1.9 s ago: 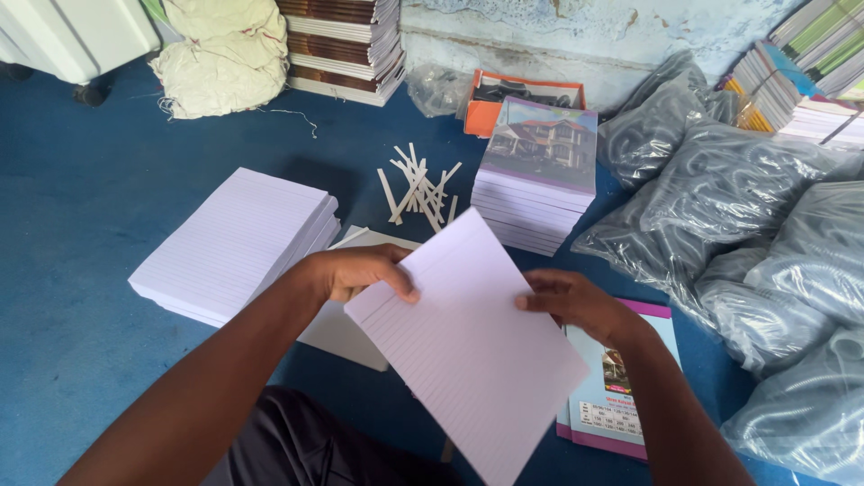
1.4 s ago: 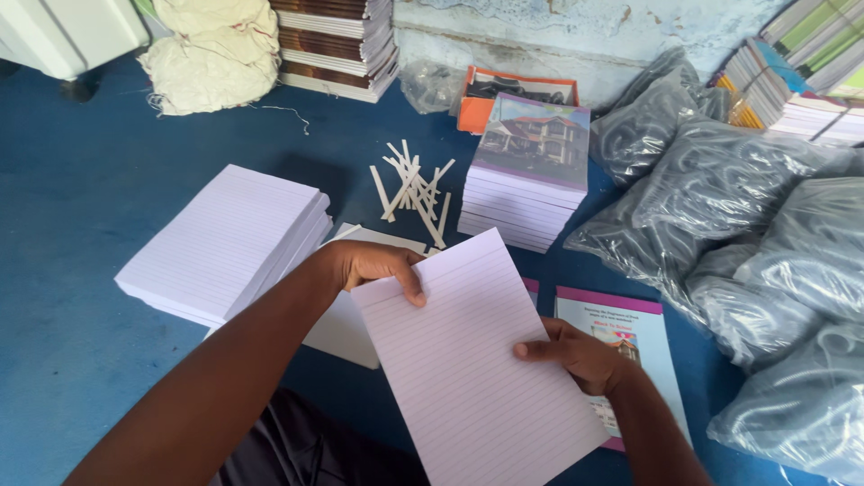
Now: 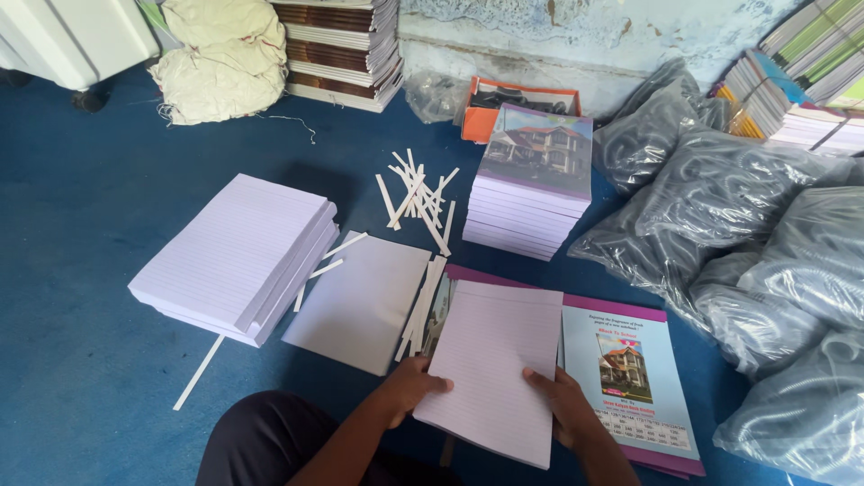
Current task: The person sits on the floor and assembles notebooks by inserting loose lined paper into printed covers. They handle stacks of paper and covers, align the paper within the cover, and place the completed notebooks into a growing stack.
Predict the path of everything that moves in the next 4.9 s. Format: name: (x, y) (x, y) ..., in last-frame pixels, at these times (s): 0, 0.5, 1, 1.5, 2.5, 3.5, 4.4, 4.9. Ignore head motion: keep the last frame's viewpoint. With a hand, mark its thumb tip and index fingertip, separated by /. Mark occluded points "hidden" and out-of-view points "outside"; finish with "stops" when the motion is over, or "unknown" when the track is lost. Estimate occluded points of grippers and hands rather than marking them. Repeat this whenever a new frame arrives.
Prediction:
bundle of lined paper: (493, 369) (494, 364) (510, 358) (511, 360) (511, 356) (497, 361) stops
front cover with house picture: (483, 337) (483, 337) (483, 337) (477, 338) (418, 280) (477, 343) (489, 356) (496, 359)
left hand: (451, 383)/(446, 372) (450, 377)/(444, 373) (437, 366)/(445, 374) (433, 389)/(404, 360) (373, 322)/(371, 318) (421, 366)/(410, 346) (432, 373)/(422, 350) (437, 375)/(425, 355)
right hand: (527, 370)/(528, 368) (528, 369)/(529, 363) (544, 365)/(549, 359) (546, 364)/(547, 357) (544, 363)/(544, 358) (530, 364)/(529, 358) (529, 353)/(526, 363) (525, 361)/(523, 362)

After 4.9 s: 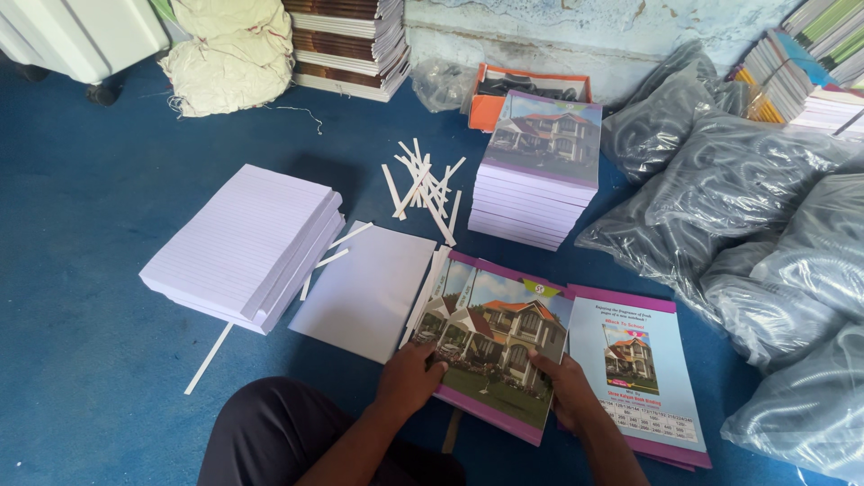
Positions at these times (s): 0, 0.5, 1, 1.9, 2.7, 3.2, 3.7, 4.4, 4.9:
bundle of lined paper: (504, 352) (504, 350) (506, 349) (499, 339) (496, 349) (489, 354) (488, 352) (489, 351) (477, 324)
front cover with house picture: (504, 350) (504, 349) (506, 348) (499, 336) (496, 346) (489, 351) (488, 348) (489, 347) (477, 319)
light blue printed back cover: (633, 370) (633, 370) (633, 370) (633, 370) (633, 370) (633, 370) (632, 370) (638, 372) (621, 313)
left hand: (445, 365)/(432, 345) (446, 365)/(433, 344) (445, 364)/(433, 342) (445, 344)/(452, 348) (459, 354)/(460, 345) (456, 361)/(459, 348) (456, 364)/(456, 350) (457, 363)/(460, 348) (437, 349)/(439, 323)
right hand: (533, 352)/(532, 353) (536, 348)/(534, 355) (534, 349)/(534, 342) (535, 346)/(532, 337) (531, 350)/(527, 345) (528, 359)/(533, 379) (559, 367)/(606, 347) (609, 370)/(612, 376) (666, 337)/(667, 312)

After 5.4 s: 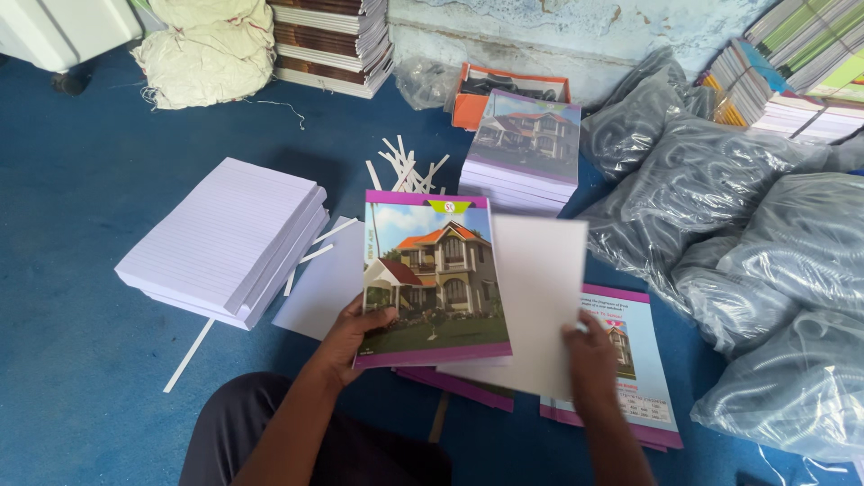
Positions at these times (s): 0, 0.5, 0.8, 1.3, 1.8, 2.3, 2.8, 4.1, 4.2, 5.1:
bundle of lined paper: (433, 283) (466, 301) (477, 320) (479, 327) (476, 334) stops
front cover with house picture: (432, 279) (466, 299) (476, 316) (479, 323) (476, 333) stops
light blue printed back cover: (514, 305) (491, 335) (487, 335) (484, 334) hidden hidden hidden hidden hidden hidden
left hand: (393, 311)/(396, 291) (430, 326)/(432, 306) (444, 336)/(443, 317) (448, 340)/(442, 321) (451, 342)/(446, 320) (450, 337)/(443, 320) (404, 323)/(399, 312) (363, 325)/(359, 330) (355, 322)/(358, 326) (355, 297)/(344, 309)
right hand: (569, 330)/(573, 315) (545, 348)/(538, 336) (558, 336)/(534, 341) (541, 337)/(517, 351) (517, 345)/(516, 351) (513, 348)/(517, 352) stops

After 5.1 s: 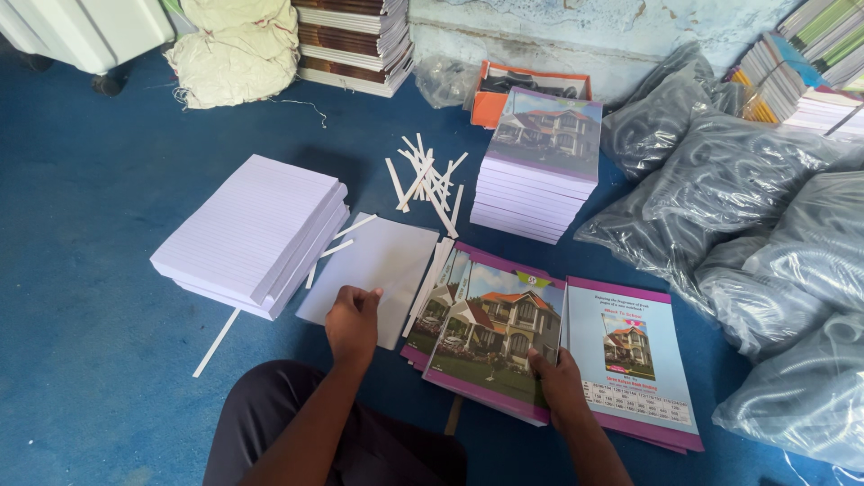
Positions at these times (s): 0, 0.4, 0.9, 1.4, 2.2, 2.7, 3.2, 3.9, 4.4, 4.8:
bundle of lined paper: (497, 335) (497, 334) (499, 335) (497, 336) (499, 336) (498, 335) (500, 337) (501, 335) (507, 299) (502, 295)
front cover with house picture: (497, 332) (497, 331) (499, 332) (497, 333) (499, 333) (498, 333) (500, 334) (501, 333) (505, 300) (500, 299)
translucent plastic sheet: (371, 279) (382, 273) (470, 306) (474, 316) (484, 322) (495, 330) (500, 331) (500, 331) (504, 300) (498, 298)
left hand: (377, 291)/(367, 303) (393, 294)/(383, 284) (469, 338)/(460, 324) (506, 375)/(495, 362) (481, 379)/(478, 356) (488, 385)/(495, 378) (452, 360)/(436, 328) (452, 355)/(440, 339) (450, 351)/(438, 334) (440, 297)/(405, 262)
right hand: (532, 352)/(537, 352) (529, 351)/(535, 352) (530, 350)/(537, 350) (529, 349)/(534, 350) (529, 350)/(537, 354) (528, 350)/(538, 351) (524, 350)/(537, 349) (528, 343)/(553, 334) (526, 300)/(537, 273) (527, 292)/(515, 258)

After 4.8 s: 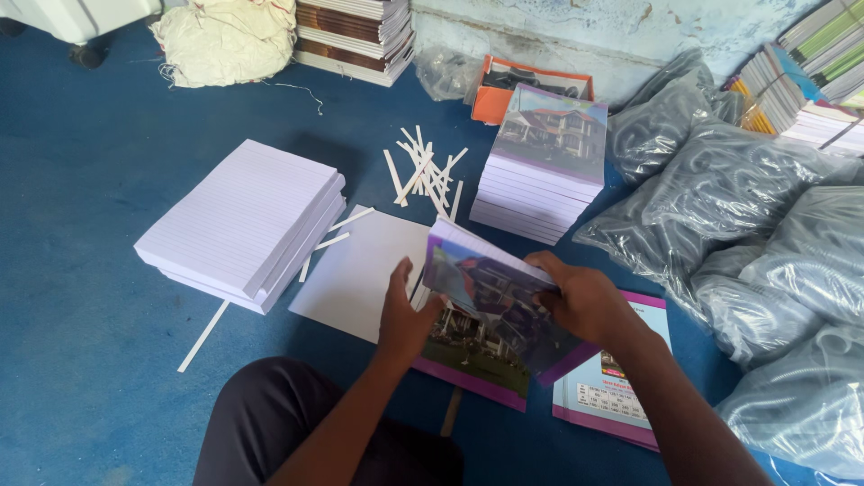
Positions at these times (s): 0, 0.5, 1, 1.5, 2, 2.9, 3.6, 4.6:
left hand: (442, 298)/(407, 261) (451, 285)/(435, 260) (449, 285)/(437, 253) (449, 285)/(447, 269) (443, 292)/(436, 267) (445, 292)/(444, 277) stops
right hand: (536, 298)/(524, 262) (532, 314)/(520, 270) (575, 330)/(587, 305) (577, 330)/(579, 315) (582, 327)/(579, 315) (580, 329)/(574, 320) (602, 318)/(627, 278) (504, 304)/(504, 286)

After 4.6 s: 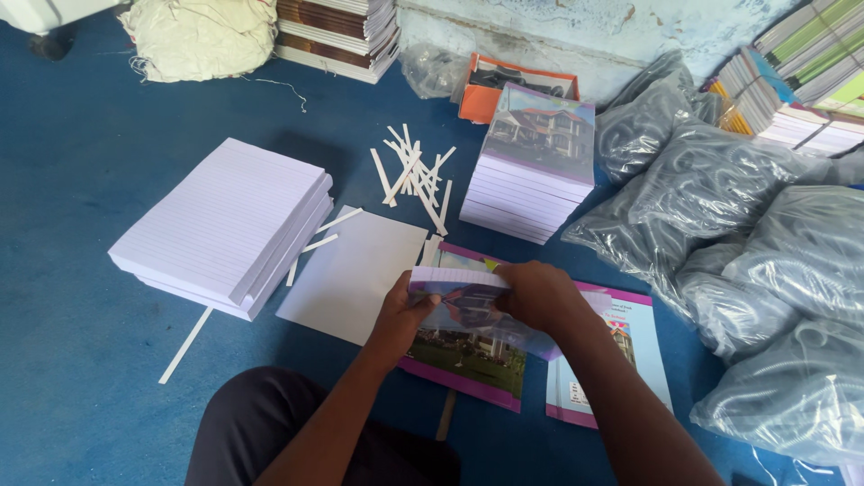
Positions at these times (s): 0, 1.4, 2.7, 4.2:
bundle of lined paper: (499, 308) (535, 277) (517, 298) (510, 302)
front cover with house picture: (498, 312) (534, 282) (516, 303) (509, 307)
translucent plastic sheet: (498, 312) (534, 282) (516, 303) (509, 307)
left hand: (438, 297)/(436, 278) (480, 277)/(475, 262) (468, 302)/(451, 284) (452, 315)/(440, 303)
right hand: (499, 304)/(498, 286) (547, 299)/(544, 292) (530, 320)/(544, 304) (522, 338)/(538, 319)

